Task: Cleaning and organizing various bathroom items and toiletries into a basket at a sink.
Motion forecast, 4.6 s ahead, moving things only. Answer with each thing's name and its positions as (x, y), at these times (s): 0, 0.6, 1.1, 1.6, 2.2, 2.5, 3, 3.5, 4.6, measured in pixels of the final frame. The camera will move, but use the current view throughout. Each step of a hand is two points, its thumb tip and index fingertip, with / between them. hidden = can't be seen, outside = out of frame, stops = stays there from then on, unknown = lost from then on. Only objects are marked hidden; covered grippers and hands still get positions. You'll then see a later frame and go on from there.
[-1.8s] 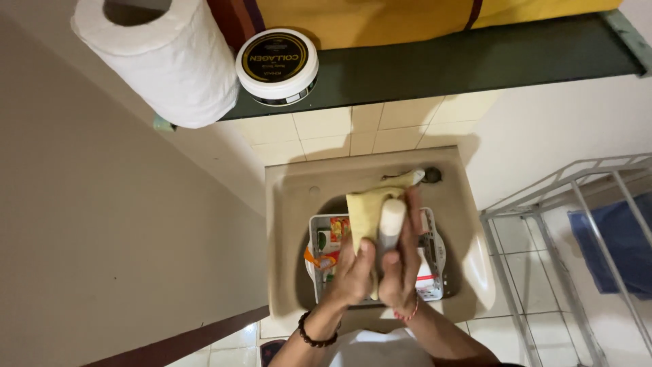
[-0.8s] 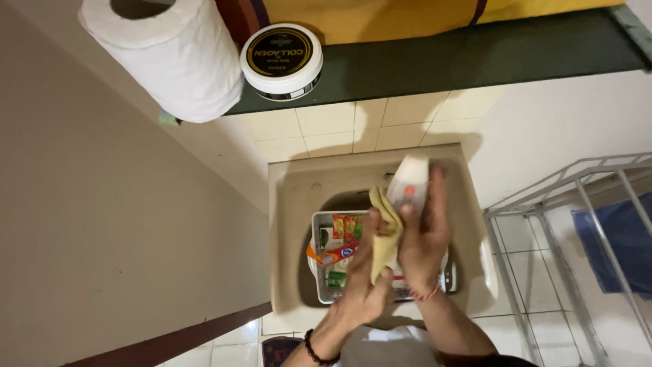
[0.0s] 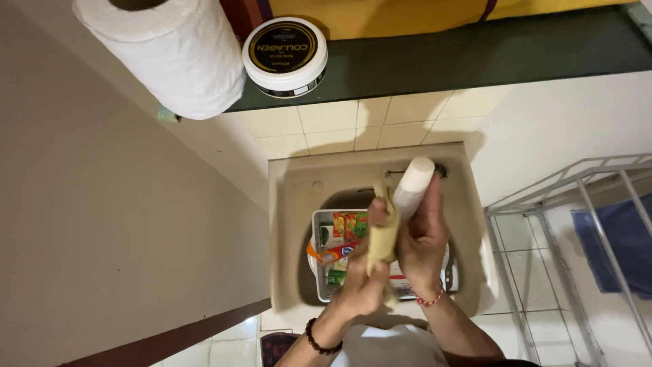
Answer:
yellow cloth: (382, 240) (353, 213) (361, 234) (359, 241) (330, 257) (345, 267) (341, 268) (341, 267) (292, 260)
Air Mawar rose water bottle: (410, 194) (391, 218) (407, 210) (389, 234) (467, 138) (396, 19) (361, 0) outside hidden
left hand: (381, 261)/(378, 216) (354, 228)/(361, 227) (341, 237)/(358, 216) (361, 246)/(379, 254) (303, 266)/(322, 259) (321, 268)/(339, 263) (321, 271)/(339, 263) (320, 269)/(337, 264) (279, 259)/(289, 263)
right hand: (398, 216)/(439, 178) (397, 249)/(397, 207) (438, 224)/(441, 198) (403, 235)/(412, 213) (456, 153)/(486, 131) (387, 13)/outside (347, 11)/outside (340, 17)/outside (405, 197)/(398, 189)

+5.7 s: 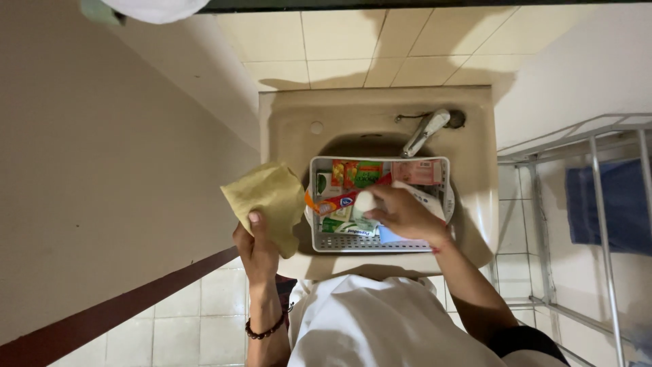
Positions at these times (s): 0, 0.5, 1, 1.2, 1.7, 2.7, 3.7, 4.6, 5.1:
yellow cloth: (267, 201) (346, 179) (364, 194) (344, 163) (333, 165) (380, 192) (387, 224) (339, 163) (359, 190)
green milk cleanser bottle: (365, 206) (367, 185) (392, 176) (367, 199) (412, 184) (431, 172) (490, 160) (390, 178) (434, 157)
white cotton pad pack with red stripe: (423, 202) (453, 251) stops
left hand: (255, 213)/(270, 211) (353, 203)/(360, 193) (375, 229)/(380, 204) (342, 190)/(366, 189) (334, 188)/(348, 180) (379, 217)/(391, 219) (367, 220)/(384, 226) (324, 182)/(351, 179) (332, 196)/(348, 186)
right hand: (366, 216)/(363, 201) (364, 198)/(364, 169) (391, 190)/(404, 151) (370, 216)/(386, 177) (441, 173)/(420, 156) (428, 198)/(452, 147) (507, 172)/(493, 131) (400, 195)/(422, 151) (418, 168)/(463, 132)

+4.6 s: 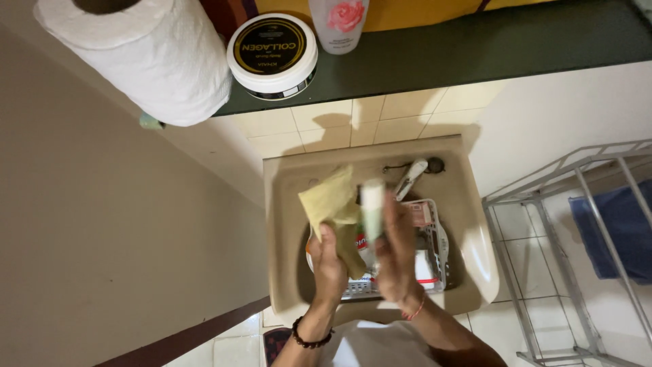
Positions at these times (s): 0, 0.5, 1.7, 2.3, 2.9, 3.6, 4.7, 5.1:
yellow cloth: (334, 209) (356, 231) (354, 239) (379, 244) (364, 258) (343, 257) stops
green milk cleanser bottle: (374, 216) (412, 195) (406, 186) (409, 200) (396, 199) (377, 12) (340, 17) (376, 13)
left hand: (322, 226)/(348, 222) (332, 239)/(347, 230) (349, 242)/(349, 216) (368, 253)/(378, 252) (353, 258)/(361, 247) (328, 257)/(339, 246) stops
right hand: (386, 230)/(395, 191) (400, 206)/(431, 172) (395, 221)/(423, 179) (401, 231)/(420, 184) (401, 225)/(408, 179) (373, 42)/(386, 7) (345, 56)/outside (377, 48)/outside

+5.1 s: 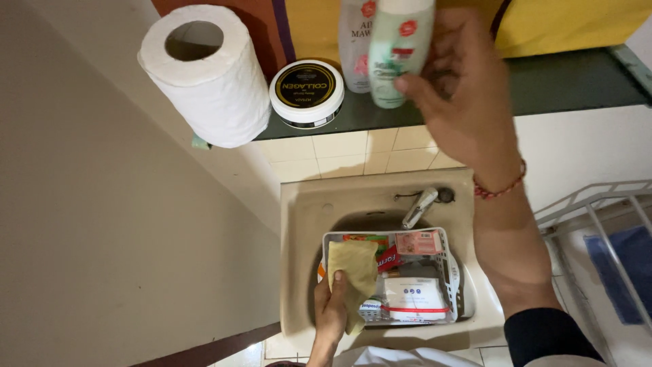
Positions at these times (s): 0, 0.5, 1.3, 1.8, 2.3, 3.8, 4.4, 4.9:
yellow cloth: (354, 273) (352, 274) (307, 274) (292, 266) (297, 268) (302, 265) (304, 262) (377, 260)
green milk cleanser bottle: (398, 51) (416, 40) hidden hidden hidden hidden hidden hidden
frosted spray bottle with gold collar: (413, 269) (413, 269) (413, 269) (413, 269) (413, 269) (412, 254) (395, 259) (396, 248)
clear spray bottle cap: hidden hidden hidden hidden hidden hidden (392, 260) (395, 240)
white cotton pad pack with red stripe: (414, 299) (414, 299) (414, 299) (407, 274) (418, 244) stops
left hand: (338, 274)/(349, 263) (337, 274)/(349, 268) (290, 275)/(298, 264) (272, 273)/(282, 260) (277, 274)/(283, 262) (282, 267)/(290, 256) (284, 268)/(288, 259) (384, 280)/(384, 256)
right hand: (398, 79)/(426, 33) (419, 56)/(450, 8) (498, 180)/(490, 177) (396, 284)/(393, 274) (376, 289)/(373, 282) (390, 276)/(388, 268) (392, 268)/(389, 255) (394, 242)/(389, 235)

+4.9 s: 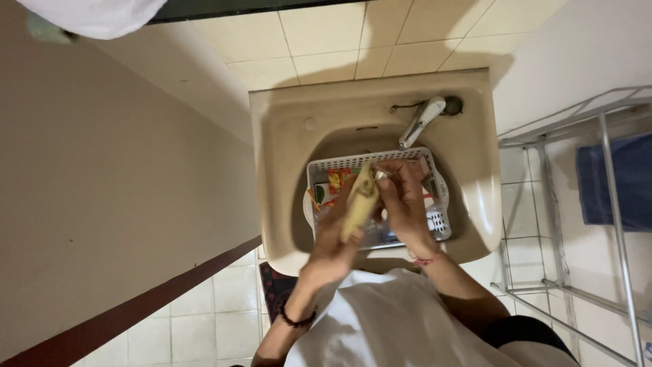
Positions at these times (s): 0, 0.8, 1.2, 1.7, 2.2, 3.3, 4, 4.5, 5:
yellow cloth: (360, 202) (382, 193) (369, 208) (361, 207) (356, 193) (331, 184) (343, 183) (369, 211) (390, 212)
frosted spray bottle with gold collar: (384, 194) (399, 178) (389, 195) (383, 199) (389, 188) (400, 206) (382, 202) (469, 155) (424, 173)
clear spray bottle cap: (382, 176) (407, 162) (453, 158) (408, 158) (410, 161) (433, 177) (394, 196) (565, 118) (465, 147)
left hand: (366, 224)/(368, 198) (388, 227)/(380, 183) (359, 219)/(358, 185) (352, 220)/(350, 201) (347, 216)/(346, 201) (326, 206)/(321, 172) (340, 197)/(344, 187) (358, 223)/(360, 196) (381, 228)/(387, 198)
right hand: (381, 180)/(376, 170) (380, 180)/(393, 163) (435, 174)/(421, 158) (403, 178)/(409, 136) (381, 203)/(422, 136) (435, 212)/(410, 164) (399, 221)/(374, 174) (527, 162)/(511, 116) (439, 192)/(445, 137)

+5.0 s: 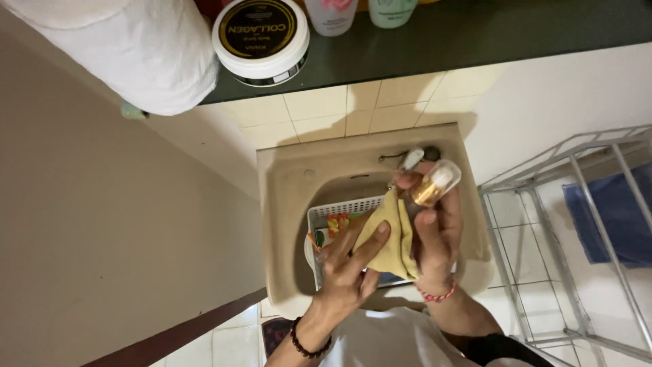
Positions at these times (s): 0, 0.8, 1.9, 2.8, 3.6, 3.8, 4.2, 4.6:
yellow cloth: (390, 238) (349, 242) (329, 239) (302, 236) (288, 246) (286, 244) (295, 237) (292, 237)
frosted spray bottle with gold collar: (419, 203) outside (430, 10) hidden hidden hidden hidden hidden
white cotton pad pack with red stripe: (398, 240) (398, 240) (398, 240) (391, 231) (344, 218) (351, 219) stops
left hand: (385, 254)/(385, 224) (348, 252)/(342, 224) (325, 249)/(323, 228) (294, 242)/(298, 232) (281, 252)/(284, 244) (278, 250)/(283, 240) (284, 242)/(286, 228) (281, 244)/(283, 229)
right hand: (428, 215)/(427, 169) outside unknown

